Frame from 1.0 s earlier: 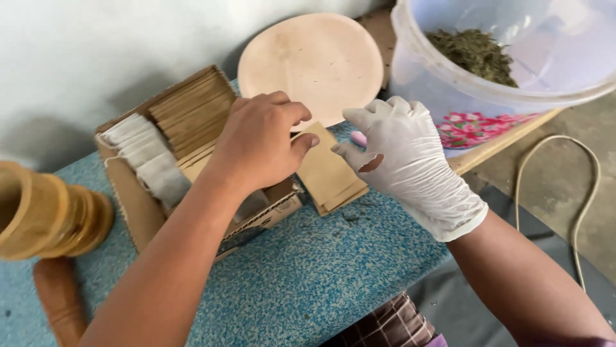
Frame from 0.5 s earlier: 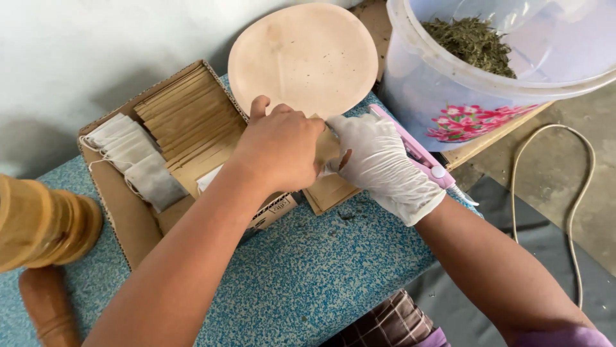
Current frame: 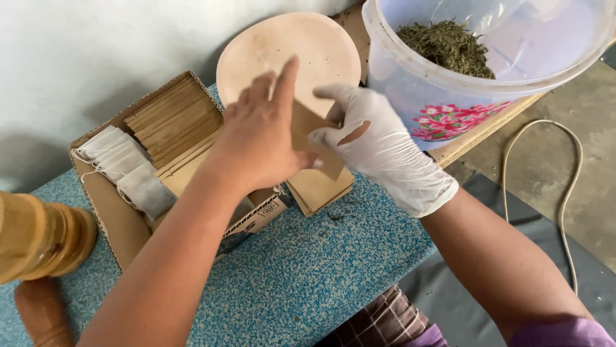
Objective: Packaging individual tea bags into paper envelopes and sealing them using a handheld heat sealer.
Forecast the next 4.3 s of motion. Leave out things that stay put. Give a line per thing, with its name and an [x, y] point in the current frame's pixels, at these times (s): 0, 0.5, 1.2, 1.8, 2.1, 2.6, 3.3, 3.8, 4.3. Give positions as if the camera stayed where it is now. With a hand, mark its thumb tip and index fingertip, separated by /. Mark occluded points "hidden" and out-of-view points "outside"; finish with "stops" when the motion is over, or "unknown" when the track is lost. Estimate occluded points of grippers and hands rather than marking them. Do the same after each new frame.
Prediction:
brown paper envelope: [310, 137] [121, 141] [94, 183] [103, 205] [107, 209] [109, 212] [100, 195] [119, 193] [121, 186]
left hand: [326, 169]/[292, 57] [116, 174]/[86, 147] [165, 201]/[92, 143] [171, 225]/[84, 179] [171, 225]/[84, 176] [170, 233]/[92, 189] [160, 213]/[77, 151] [180, 215]/[99, 151] [187, 208]/[139, 157]
right hand: [317, 136]/[316, 93] [185, 135]/[201, 113] [136, 161]/[100, 131] [136, 166]/[115, 148] [132, 177]/[114, 153] [131, 180]/[113, 166] [149, 161]/[102, 151] [161, 174]/[140, 160] [161, 157]/[150, 158]

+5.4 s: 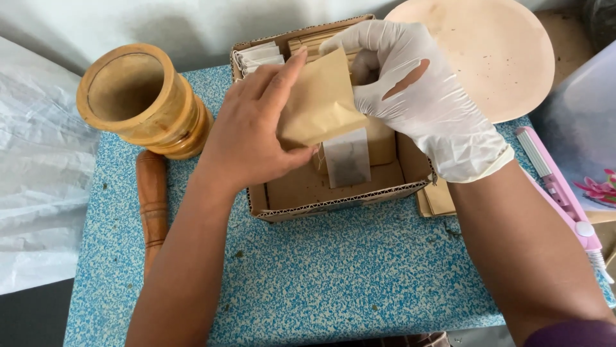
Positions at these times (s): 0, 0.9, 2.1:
left hand: [313, 147]/[299, 54] [330, 148]/[309, 69] [340, 139]/[290, 48]
right hand: [366, 91]/[324, 54] [346, 86]/[322, 48] [317, 79]/[315, 52]

